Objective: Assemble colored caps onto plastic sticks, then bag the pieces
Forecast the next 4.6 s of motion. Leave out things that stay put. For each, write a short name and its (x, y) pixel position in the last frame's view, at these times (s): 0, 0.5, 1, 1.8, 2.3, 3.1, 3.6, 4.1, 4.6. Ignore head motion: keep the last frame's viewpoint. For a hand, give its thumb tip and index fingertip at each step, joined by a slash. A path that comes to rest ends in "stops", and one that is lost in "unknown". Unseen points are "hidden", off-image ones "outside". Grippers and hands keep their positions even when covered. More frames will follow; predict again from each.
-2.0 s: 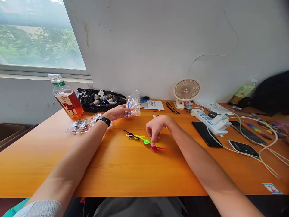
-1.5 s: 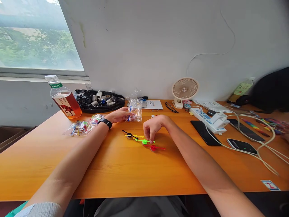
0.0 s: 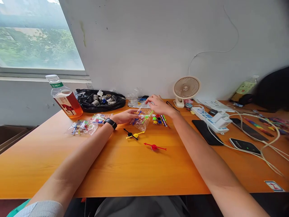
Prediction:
clear plastic zip bag: (142, 119) (136, 107) (137, 111) (141, 113) (139, 111) (136, 115) (136, 111) (138, 113) (139, 113)
green stick with cap: (147, 116) (140, 101) (133, 104) (143, 112) (141, 112) stops
red stick with cap: (154, 147) (154, 147) (152, 141) (147, 93) (143, 99) (144, 106) (138, 107) stops
left hand: (142, 116)/(145, 114) (137, 108)/(137, 108) (139, 109)/(138, 105) (143, 100)/(145, 104) (142, 101)/(141, 104) (136, 101)/(136, 104) (136, 98)/(135, 101) (140, 107)/(140, 103) (138, 112)/(135, 108)
right hand: (150, 104)/(146, 105) (144, 120)/(148, 120) (146, 152)/(146, 146) (148, 89)/(146, 92) (143, 95)/(140, 98) (138, 111)/(138, 108) (142, 106)/(141, 108) stops

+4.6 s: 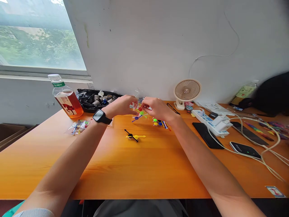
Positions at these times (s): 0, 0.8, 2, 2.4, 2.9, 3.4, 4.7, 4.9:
clear plastic zip bag: (140, 115) (140, 123) (141, 121) (141, 121) (140, 118) (140, 122) (139, 117) (140, 119)
green stick with cap: (142, 113) (143, 123) (143, 121) (142, 120) (141, 119) (142, 122) hidden hidden
red stick with cap: (140, 109) (145, 120) (139, 121) (138, 121) (137, 119) (138, 122) stops
black stick with cap: (131, 136) (131, 136) (131, 136) (131, 136) (131, 137) (142, 107) (148, 117) (146, 119)
yellow stick with cap: (136, 137) (136, 137) (136, 137) (136, 137) (136, 137) (136, 137) (136, 137) (143, 140)
left hand: (139, 114)/(137, 109) (142, 118)/(140, 116) (140, 113)/(136, 112) (137, 111)/(136, 111) (138, 112)/(137, 111) stops
right hand: (145, 108)/(144, 111) (149, 131)/(149, 129) (150, 116)/(148, 118) (138, 123)/(143, 120) (137, 142)/(140, 137) (149, 105)/(151, 108) (141, 139)/(137, 137) (140, 144)/(139, 143)

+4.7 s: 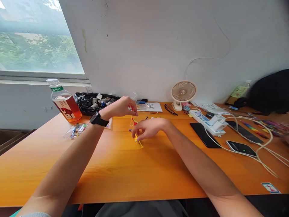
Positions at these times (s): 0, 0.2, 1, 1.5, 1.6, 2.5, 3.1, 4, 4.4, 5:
clear plastic zip bag: (137, 119) (137, 121) (139, 124) (138, 126) (138, 126) (142, 126) (145, 140) (146, 145) (145, 147) (139, 142)
green stick with cap: hidden hidden (140, 125) (138, 128) (138, 128) (144, 126) (145, 144) (148, 157) (148, 159) (139, 145)
red stick with cap: (135, 124) (135, 124) (136, 126) (135, 127) (135, 127) (139, 124) hidden hidden hidden (134, 143)
black stick with cap: (146, 119) (144, 121) (143, 123) (142, 127) (142, 127) (147, 126) (150, 145) (150, 152) (149, 152) (143, 145)
yellow stick with cap: (138, 139) (141, 141) (142, 108) (140, 121) (140, 122) (145, 120) (145, 138) (148, 146) (149, 148) (140, 141)
left hand: (138, 115)/(136, 115) (138, 115)/(135, 115) (138, 116)/(136, 115) (138, 117)/(136, 117) (139, 117)/(136, 117) (138, 110)/(140, 89) (149, 149)/(148, 145) (149, 152)/(147, 148) (149, 150)/(145, 149) (142, 131)/(143, 132)
right hand: (139, 140)/(135, 139) (138, 145)/(138, 145) (140, 104)/(141, 104) (140, 113)/(138, 114) (140, 111)/(138, 113) (150, 114)/(150, 118) (151, 130)/(149, 125) (147, 143)/(146, 139) (148, 143)/(147, 139) (146, 136)/(147, 133)

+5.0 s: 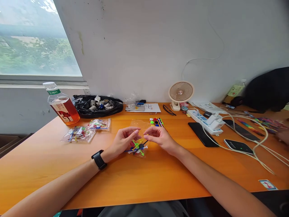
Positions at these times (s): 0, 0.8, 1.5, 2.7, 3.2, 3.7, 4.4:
clear plastic zip bag: (138, 143) (138, 146) (139, 148) (141, 154) (139, 160) (140, 153) (139, 149)
green stick with cap: (137, 146) (138, 149) (140, 151) (142, 156) (140, 162) (140, 155) (140, 151)
red stick with cap: (132, 145) (133, 148) (135, 151) (137, 157) (134, 161) (135, 154) (135, 151)
black stick with cap: (141, 146) (143, 148) (145, 150) (147, 156) (145, 161) (145, 154) (145, 150)
yellow stick with cap: (139, 142) (140, 143) (141, 145) (144, 149) (142, 154) (142, 148) (142, 145)
left hand: (140, 132)/(142, 133) (136, 130)/(136, 129) (133, 129)/(134, 129) (139, 135)/(137, 131) (141, 139)/(140, 139) (138, 133)/(136, 134) (135, 132)/(137, 132)
right hand: (144, 137)/(146, 134) (147, 130)/(148, 129) (149, 130)/(146, 128) (145, 134)/(146, 133) (141, 140)/(142, 143) (146, 133)/(144, 136) (149, 133)/(144, 132)

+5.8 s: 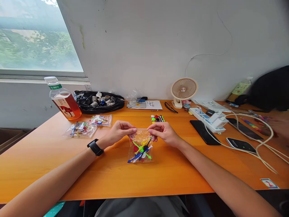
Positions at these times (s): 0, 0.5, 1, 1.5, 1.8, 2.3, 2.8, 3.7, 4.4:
clear plastic zip bag: (140, 147) (141, 144) (142, 151) (142, 144) (142, 145) (136, 145) (129, 134) (84, 136) (84, 136)
green stick with cap: (141, 149) (142, 145) (143, 153) (143, 146) (142, 147) (137, 146) (129, 135) hidden hidden
red stick with cap: (136, 148) (137, 144) (138, 152) (138, 144) (137, 145) (132, 144) (124, 135) hidden hidden
black stick with cap: (146, 148) (146, 144) (148, 152) (147, 144) (147, 145) (141, 145) (134, 135) hidden hidden
left hand: (138, 131)/(136, 132) (137, 129)/(137, 130) (143, 136)/(143, 132) (136, 129)/(131, 132) (137, 127)/(137, 124) (139, 131)/(136, 133) (132, 121)/(132, 126) (112, 139)/(117, 126) (133, 144)/(135, 127)
right hand: (149, 132)/(148, 132) (151, 130)/(148, 130) (142, 137)/(142, 139) (149, 130)/(149, 132) (148, 131)/(148, 133) (146, 132)/(146, 134) (148, 128)/(145, 130) (155, 136)/(154, 126) (153, 129)/(151, 116)

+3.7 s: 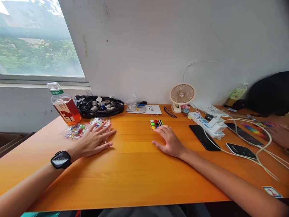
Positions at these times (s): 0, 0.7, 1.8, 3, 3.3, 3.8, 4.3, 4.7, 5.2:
bunch of colored caps: (154, 124) (154, 126) (140, 144) (140, 140) (140, 141) (140, 142) (140, 143) (139, 142) (138, 139)
bunch of colored plastic sticks: (160, 123) hidden (152, 137) (152, 132) (152, 131) (153, 132) stops
left hand: (111, 144)/(116, 131) (132, 149)/(134, 132) (144, 148)/(149, 139) (138, 141)/(143, 139) (140, 143)/(145, 140) (142, 144)/(145, 143) (143, 145)/(146, 143) (143, 146)/(146, 140) (134, 136)/(139, 133)
right hand: (154, 142)/(153, 132) (152, 134)/(150, 120) (149, 145)/(145, 131) (156, 132)/(153, 134) (154, 131)/(153, 132) (158, 133)/(158, 134) (161, 137)/(163, 138) (162, 137)/(164, 137) (163, 136)/(165, 137)

